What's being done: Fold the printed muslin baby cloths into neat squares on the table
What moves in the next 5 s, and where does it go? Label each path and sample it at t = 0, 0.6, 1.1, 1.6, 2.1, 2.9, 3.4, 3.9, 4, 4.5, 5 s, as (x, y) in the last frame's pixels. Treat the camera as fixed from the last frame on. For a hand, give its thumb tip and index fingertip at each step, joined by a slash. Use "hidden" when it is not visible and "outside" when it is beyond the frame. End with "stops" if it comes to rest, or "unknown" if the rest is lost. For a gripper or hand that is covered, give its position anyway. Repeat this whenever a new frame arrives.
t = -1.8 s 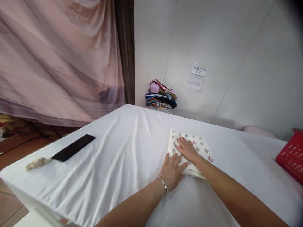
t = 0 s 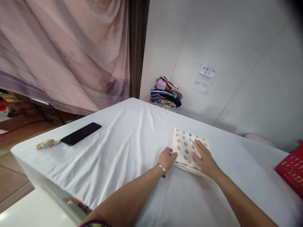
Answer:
white mushroom-print muslin cloth: (193, 152) (194, 152) (197, 154) (213, 161) (187, 165) (184, 165) (185, 164) stops
left hand: (175, 153)/(173, 153) (175, 153)/(171, 149) (183, 151)/(178, 150) (178, 152)/(174, 136) (174, 135)/(168, 137) (172, 137)/(169, 137) (172, 138)/(170, 135) unknown
right hand: (192, 154)/(192, 144) (195, 173)/(186, 157) (193, 168)/(197, 152) (229, 162)/(237, 141) (210, 151)/(207, 144) (199, 144)/(199, 137) (199, 147)/(201, 140) (189, 163)/(189, 151) (189, 160)/(190, 148) (189, 157)/(190, 147) (187, 150)/(190, 141)

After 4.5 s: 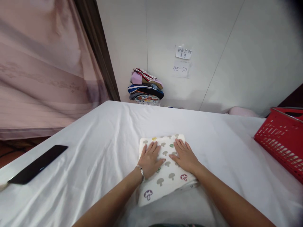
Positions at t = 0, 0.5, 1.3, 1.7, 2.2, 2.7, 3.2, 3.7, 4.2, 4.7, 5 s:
white mushroom-print muslin cloth: (166, 163) (166, 163) (166, 163) (168, 166) (162, 159) (163, 157) (165, 160) stops
right hand: (171, 156)/(173, 143) (168, 148)/(171, 136) (173, 170)/(173, 154) (191, 163)/(191, 152) (185, 172)/(185, 158) (194, 168)/(191, 165) (194, 180)/(193, 181) (194, 183)/(192, 183) (193, 185)/(194, 184) (194, 178)/(193, 178) (189, 177)/(189, 181)

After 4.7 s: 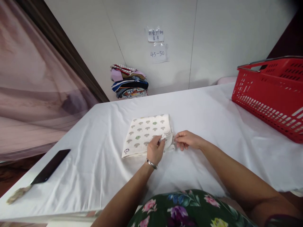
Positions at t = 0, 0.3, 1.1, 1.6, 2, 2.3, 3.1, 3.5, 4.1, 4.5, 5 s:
left hand: (163, 140)/(164, 143) (165, 142)/(167, 142) (164, 144)/(167, 139) (164, 145)/(168, 139) (165, 147)/(169, 139) (166, 149)/(171, 139) (173, 153)/(173, 141) (176, 155)/(173, 143) (125, 159)/(129, 150) (124, 153)/(129, 148) (123, 156)/(128, 148)
right hand: (174, 141)/(175, 142) (170, 142)/(172, 145) (171, 141)/(174, 142) (171, 142)/(171, 144) (173, 142)/(175, 143) (174, 142)/(174, 143) (166, 119)/(169, 121) (165, 123)/(165, 118) (151, 156)/(144, 152) (148, 149)/(144, 148) (147, 148)/(143, 146)

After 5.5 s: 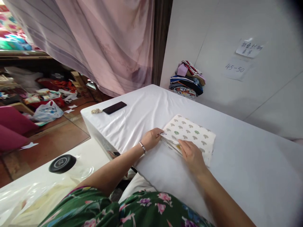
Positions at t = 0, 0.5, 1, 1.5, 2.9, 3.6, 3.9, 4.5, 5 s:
left hand: (159, 136)/(164, 133) (161, 141)/(163, 137) (163, 139)/(164, 139) (164, 138)/(162, 138) (162, 136)/(161, 137) (160, 139)/(162, 141) (159, 140)/(160, 142) (157, 141)/(159, 144) (157, 130)/(160, 130)
right hand: (183, 147)/(178, 141) (184, 146)/(179, 139) (183, 146)/(179, 140) (182, 148)/(178, 142) (183, 117)/(182, 117) (178, 114)/(180, 118) (175, 115)/(178, 119) (173, 116)/(175, 117) (178, 114)/(181, 118)

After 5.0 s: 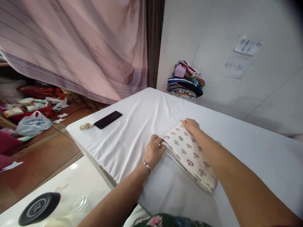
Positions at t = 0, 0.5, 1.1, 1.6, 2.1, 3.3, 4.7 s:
white mushroom-print muslin cloth: (192, 151) (192, 151) (194, 150) (197, 153) (199, 153) (195, 150) (193, 151)
left hand: (161, 146)/(164, 145) (160, 147)/(161, 146) (162, 148)/(168, 144) (175, 153)/(175, 155) (178, 154)/(178, 154) (185, 162)/(185, 161) (182, 168)/(189, 166)
right hand: (181, 122)/(184, 125) (184, 126)/(185, 122) (203, 173)/(192, 162) (204, 172)/(193, 162) (196, 177)/(191, 157) (201, 166)/(192, 152) (198, 175)/(191, 159)

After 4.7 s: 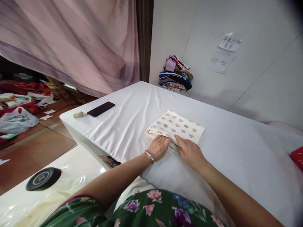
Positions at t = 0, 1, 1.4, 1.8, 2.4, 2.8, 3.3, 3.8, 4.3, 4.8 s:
left hand: (167, 143)/(173, 141) (170, 143)/(173, 141) (171, 143)/(173, 143) (171, 144)/(173, 144) (172, 143)/(172, 144) (171, 142)/(171, 143) (171, 140)/(173, 141) (171, 140)/(175, 139) (174, 142)/(179, 142) (181, 147)/(185, 148)
right hand: (180, 147)/(175, 136) (182, 141)/(182, 146) (186, 126)/(183, 125) (175, 116)/(179, 119) (174, 112)/(177, 118) (169, 109)/(172, 113) (171, 111)/(173, 112) (195, 124)/(194, 125) (199, 121)/(197, 124) (198, 125)/(197, 123)

